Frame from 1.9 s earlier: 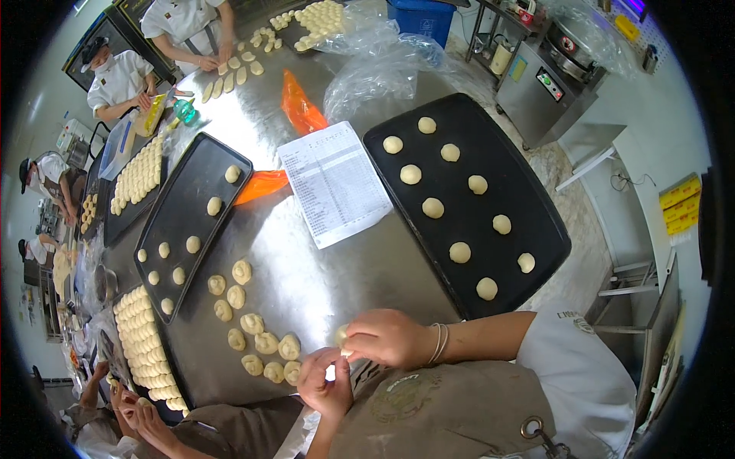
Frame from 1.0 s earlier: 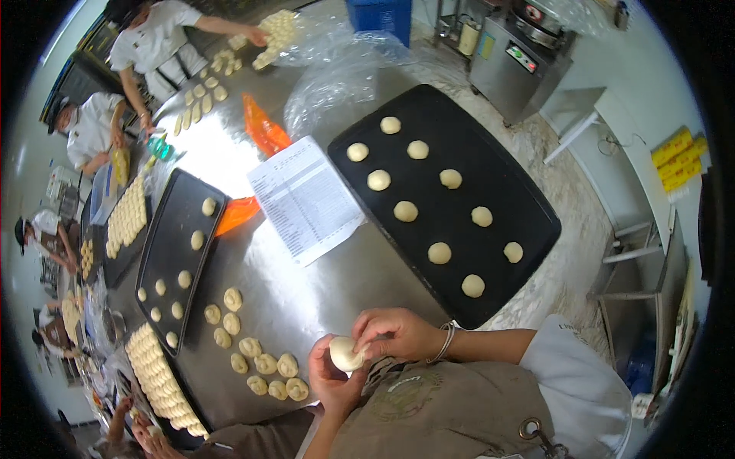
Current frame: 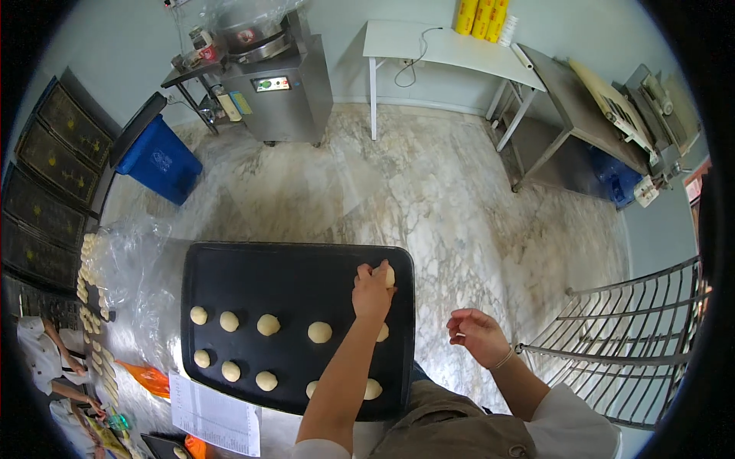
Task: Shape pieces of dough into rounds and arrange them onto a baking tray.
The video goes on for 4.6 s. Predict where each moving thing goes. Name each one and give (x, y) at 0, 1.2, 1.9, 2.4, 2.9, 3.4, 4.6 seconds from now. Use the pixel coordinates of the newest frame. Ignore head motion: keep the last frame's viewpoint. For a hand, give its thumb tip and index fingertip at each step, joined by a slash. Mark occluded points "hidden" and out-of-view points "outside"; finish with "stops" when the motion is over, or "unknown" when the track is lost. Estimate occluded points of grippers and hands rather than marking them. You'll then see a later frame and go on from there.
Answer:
left hand: (392, 289)/(384, 262) outside outside outside outside outside outside
right hand: (463, 325)/(455, 315) outside outside outside outside outside outside

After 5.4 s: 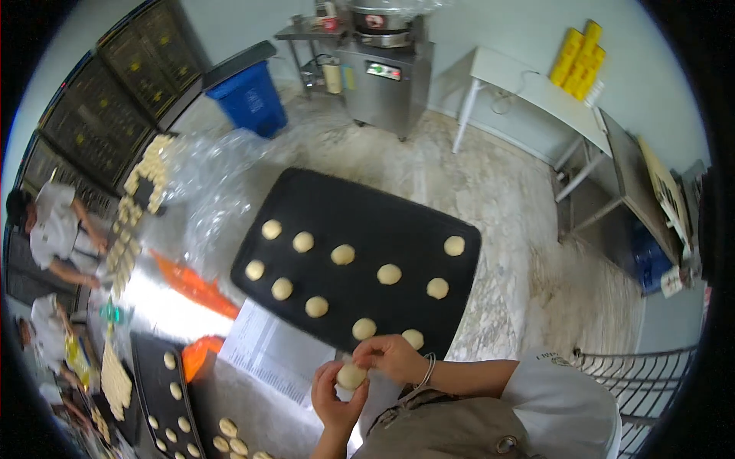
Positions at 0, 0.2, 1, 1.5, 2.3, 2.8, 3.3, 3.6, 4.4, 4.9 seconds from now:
pale dough round: (351, 375) (390, 282) (403, 229) stops
left hand: (360, 378)/(339, 363) (394, 291)/(388, 272) (336, 403)/(324, 395) outside outside/(289, 457) outside/(302, 450) outside/(289, 451) outside/(285, 454) outside outside
right hand: (356, 365)/(351, 360) (424, 300)/(419, 288) (340, 371)/(333, 367) (295, 455)/(296, 453) outside (295, 444)/(296, 443) (305, 448)/(289, 454) (289, 444)/(273, 439) outside outside

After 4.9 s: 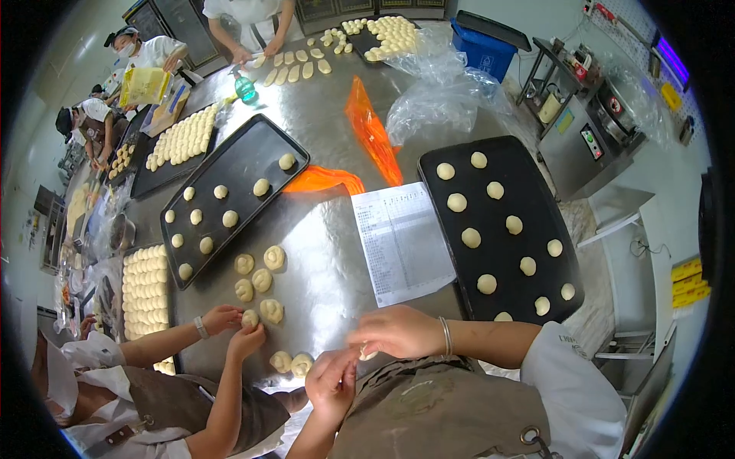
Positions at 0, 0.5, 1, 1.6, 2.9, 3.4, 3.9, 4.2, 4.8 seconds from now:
pale dough round: (365, 350) (391, 329) (506, 283) (547, 212) stops
pale dough round: (271, 311) (271, 311) hidden hidden (295, 342) (341, 349) (345, 338) (353, 337) (341, 340)
left hand: (356, 358)/(354, 353) (364, 362)/(354, 345) (485, 302)/(488, 268) (534, 227)/(535, 200) (277, 351)/(297, 336) (338, 355)/(338, 338) (321, 344)/(344, 326) (349, 353)/(353, 324) (354, 349)/(331, 327)
right hand: (367, 347)/(363, 339) (391, 337)/(390, 326) (491, 287)/(484, 285) (561, 325)/(560, 318) (314, 344)/(302, 335) (358, 342)/(356, 334) (363, 338)/(348, 328) (376, 339)/(361, 327) (358, 353)/(344, 339)

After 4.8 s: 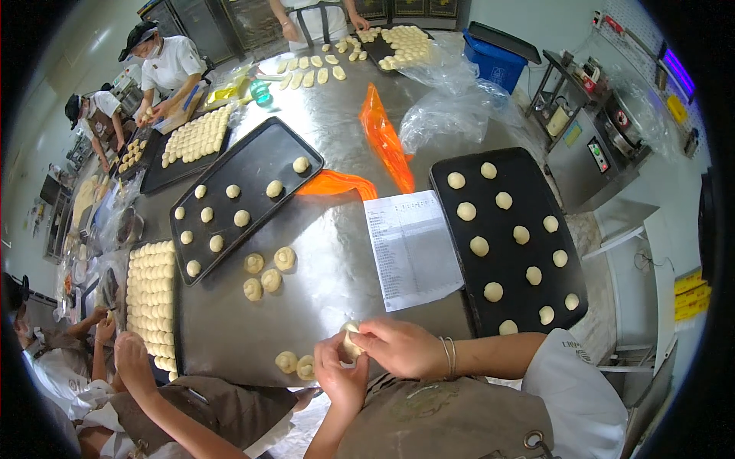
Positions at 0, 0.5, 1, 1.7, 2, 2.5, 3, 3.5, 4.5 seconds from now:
pale dough round: (351, 341) (371, 336) (421, 313) (521, 261) (528, 199) (532, 191) stops
pale dough round: (285, 258) (285, 258) (285, 258) (285, 258) (285, 258) (285, 258) (285, 258) (276, 267) (350, 336)
left hand: (363, 351)/(341, 328) (359, 349)/(361, 343) (410, 332)/(417, 329) (519, 273)/(513, 252) (525, 209)/(525, 191) (511, 209)/(512, 186) (358, 373)/(354, 363) (309, 383)/(310, 374) (347, 350)/(352, 326)
right hand: (367, 354)/(355, 340) (384, 356)/(380, 346) (428, 324)/(429, 314) (525, 260)/(521, 261) (549, 276)/(549, 265) (556, 301)/(555, 294) (343, 296)/(341, 294) (283, 267)/(276, 262) (366, 329)/(365, 328)

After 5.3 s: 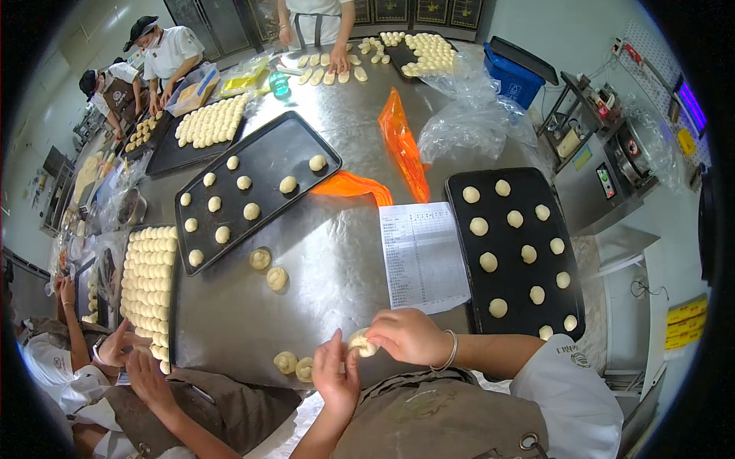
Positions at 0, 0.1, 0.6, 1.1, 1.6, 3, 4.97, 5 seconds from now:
pale dough round: (363, 342) (359, 343) (372, 349) (379, 348) (398, 345) (532, 181) stops
orange piping bag: (350, 185) (350, 185) (350, 185) (350, 185) (350, 185) (350, 185) (470, 151) (474, 149)
left hand: (351, 349)/(348, 338) (346, 345)/(342, 342) (360, 362)/(363, 354) (371, 361)/(367, 358) (400, 358)/(391, 327) (456, 271)/(458, 266) (516, 164)/(501, 143) (521, 164)/(506, 142)
right hand: (372, 345)/(369, 338) (371, 352)/(368, 347) (373, 341)/(368, 333) (379, 361)/(380, 347) (418, 354)/(421, 344) (517, 294)/(513, 287) (491, 226)/(488, 215) (491, 225)/(490, 215)

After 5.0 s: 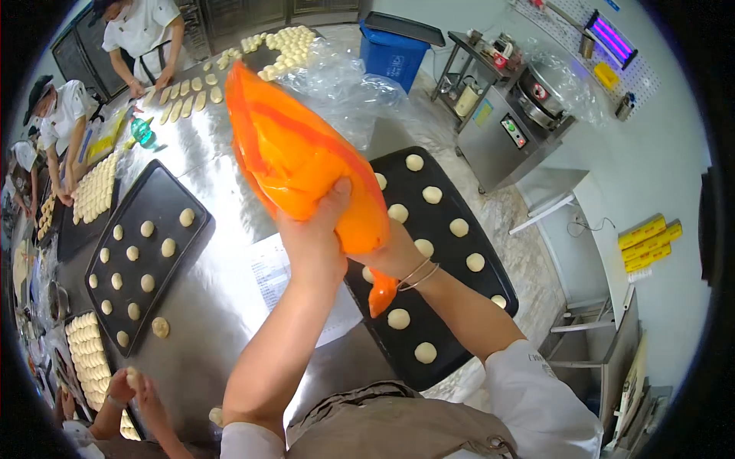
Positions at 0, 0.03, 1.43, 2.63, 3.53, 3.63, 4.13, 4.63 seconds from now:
orange piping bag: (308, 166) (313, 163) (372, 227) (107, 284) (139, 296) (185, 288) (250, 215) (250, 215)
left hand: (340, 185)/(320, 160) (348, 184)/(326, 157) (411, 246)/(390, 231) (104, 267)/(96, 268) (126, 298)/(118, 287) (169, 284)/(165, 268) (184, 306)/(174, 307) (166, 326)/(168, 324)
right hand: (347, 253)/(345, 238) (349, 251)/(348, 237) (402, 262)/(402, 261) (147, 252)/(147, 252) (210, 318)/(199, 295) (236, 341)/(230, 314) (266, 294)/(263, 269) (258, 349)/(255, 344)

